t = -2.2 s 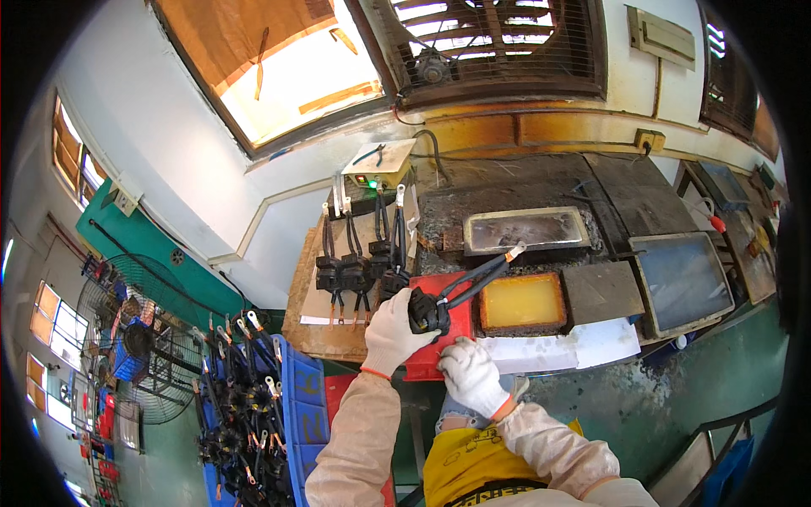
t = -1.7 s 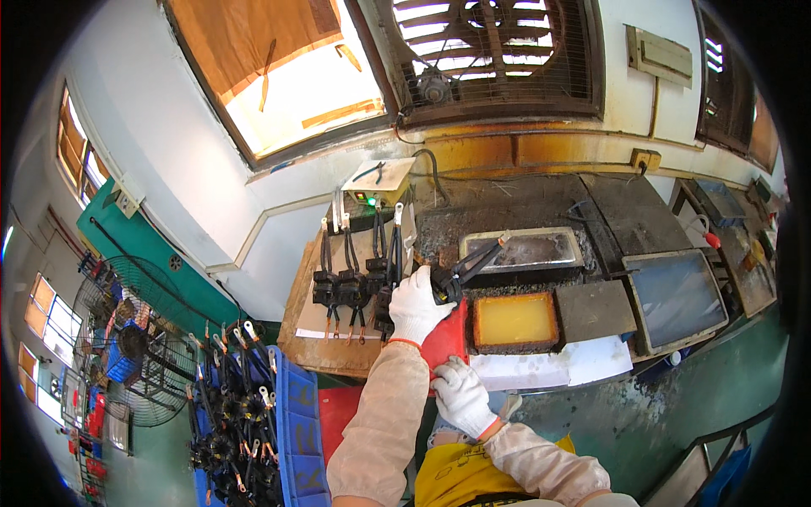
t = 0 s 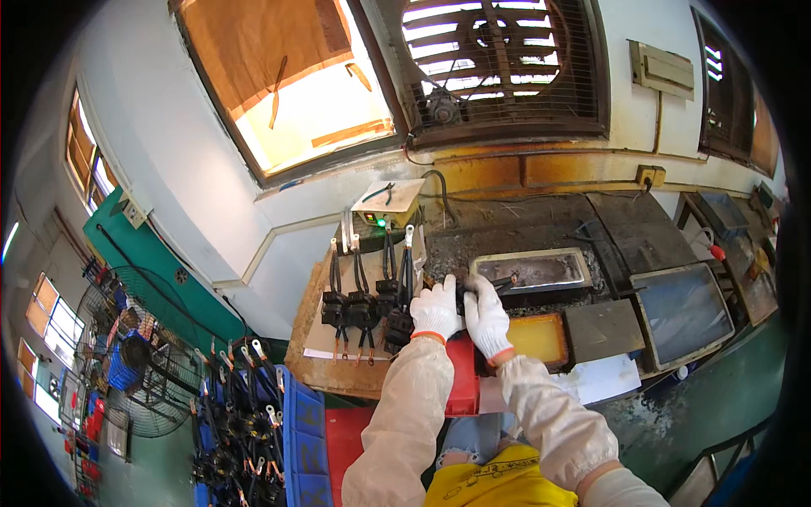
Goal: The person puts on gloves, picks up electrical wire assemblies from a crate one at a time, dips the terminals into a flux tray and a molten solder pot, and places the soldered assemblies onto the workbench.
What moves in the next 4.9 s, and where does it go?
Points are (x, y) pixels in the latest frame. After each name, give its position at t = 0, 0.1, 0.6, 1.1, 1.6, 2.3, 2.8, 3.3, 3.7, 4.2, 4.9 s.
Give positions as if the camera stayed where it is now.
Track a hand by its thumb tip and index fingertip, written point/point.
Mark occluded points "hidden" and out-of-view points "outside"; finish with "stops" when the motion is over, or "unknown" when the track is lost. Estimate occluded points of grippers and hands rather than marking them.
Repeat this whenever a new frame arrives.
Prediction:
black coil wire assembly with metal terminals: (461, 294) (465, 294) (460, 298) (462, 298) (480, 295) (481, 277) (480, 280) (470, 295) (476, 297) (468, 298) (467, 299)
left hand: (459, 317)/(446, 278) (462, 318)/(450, 278) (464, 319)/(446, 279) (468, 320)/(448, 281) (468, 310)/(455, 289) (480, 307)/(460, 276) (477, 309)/(457, 278) (462, 314)/(447, 286) (468, 308)/(456, 286) (469, 316)/(453, 279) (468, 316)/(451, 281)
right hand: (468, 301)/(472, 283) (469, 287)/(468, 273) (464, 289)/(464, 284) (468, 290)/(465, 285) (479, 289)/(473, 285) (493, 272)/(491, 262) (491, 274)/(488, 264) (476, 285)/(475, 278) (480, 285)/(478, 279) (474, 290)/(472, 284) (475, 290)/(472, 283)

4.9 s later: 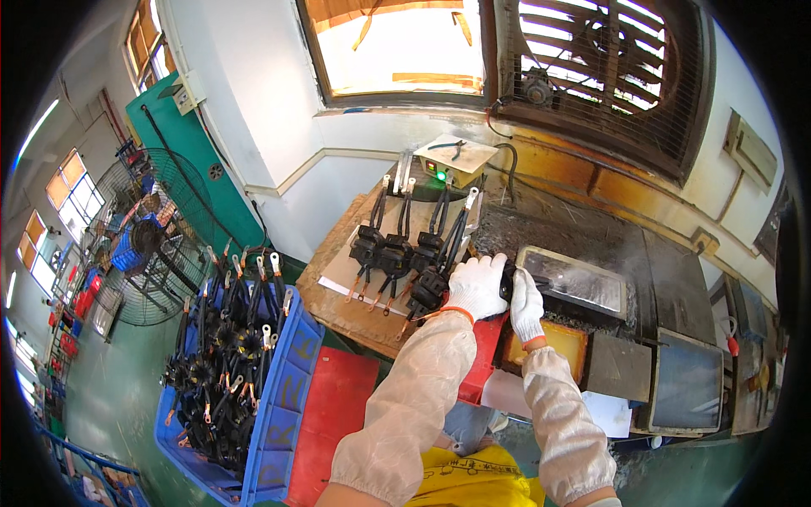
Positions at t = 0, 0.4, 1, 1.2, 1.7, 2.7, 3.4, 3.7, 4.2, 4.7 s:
black coil wire assembly with metal terminals: (507, 283) (508, 281) (508, 280) (509, 281) (509, 281) (507, 281) (506, 283) (504, 284) (496, 284) (485, 288)
left hand: (502, 301)/(499, 259) (502, 301)/(499, 258) (502, 300)/(499, 258) (502, 300)/(500, 258) (502, 300)/(499, 258) (503, 301)/(499, 257) (501, 301)/(497, 262) (501, 302)/(495, 265) (496, 302)/(489, 262) (489, 300)/(476, 269)

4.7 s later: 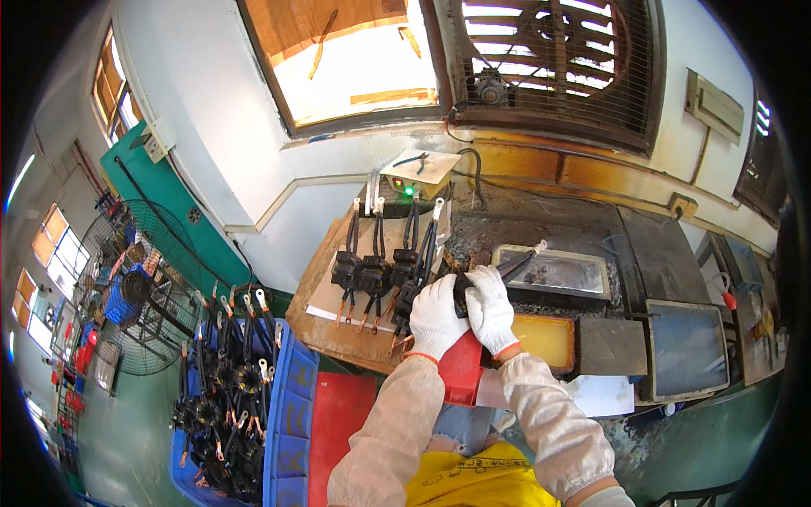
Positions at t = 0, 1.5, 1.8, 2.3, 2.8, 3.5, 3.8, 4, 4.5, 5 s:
black coil wire assembly with metal terminals: (463, 293) (465, 282) (468, 282) (463, 284) (478, 293) (485, 319) (490, 323) (501, 324) (571, 334) (610, 334)
left hand: (469, 304)/(451, 276) (473, 300)/(452, 272) (476, 300)/(456, 282) (472, 290)/(456, 282) (487, 305)/(468, 276) (482, 358)/(450, 306) (468, 353)/(457, 319) (468, 348)/(463, 328) (527, 341)/(540, 326) (585, 330)/(589, 324)
right hand: (468, 294)/(469, 276) (465, 277)/(469, 258) (466, 278)/(473, 259) (482, 278)/(472, 253) (477, 270)/(490, 278) (507, 282)/(509, 291) (514, 289)/(512, 297) (530, 294)/(523, 295) (600, 319)/(595, 319) (634, 332)/(631, 333)

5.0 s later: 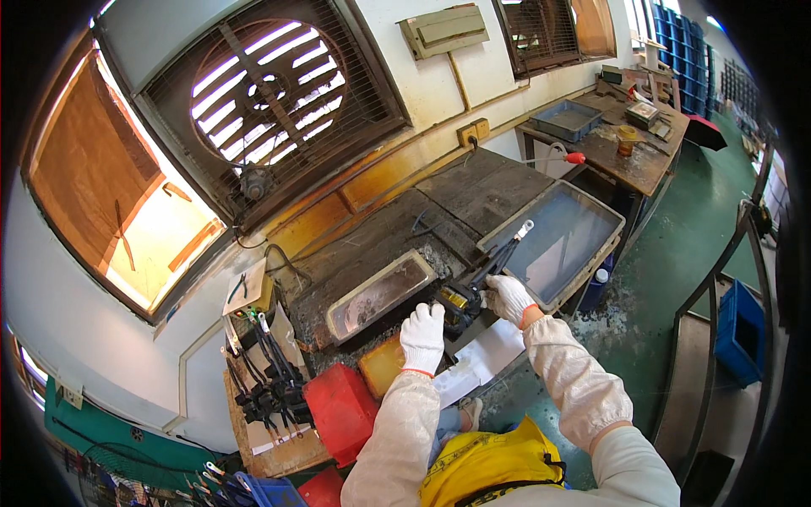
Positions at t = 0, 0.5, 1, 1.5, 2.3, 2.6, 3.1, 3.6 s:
left hand: (435, 318)/(435, 311) (436, 324)/(435, 309) (440, 320)/(439, 303) (442, 316)/(442, 296) (478, 346)/(484, 330) (494, 420)/(509, 397) (382, 388)/(416, 368) (331, 345)/(357, 363)
right hand: (486, 278)/(484, 281) (502, 290)/(495, 265) (498, 300)/(489, 275) (498, 302)/(491, 276) (486, 333)/(469, 316) (573, 289)/(544, 290) (619, 311)/(561, 306) (613, 315)/(554, 309)

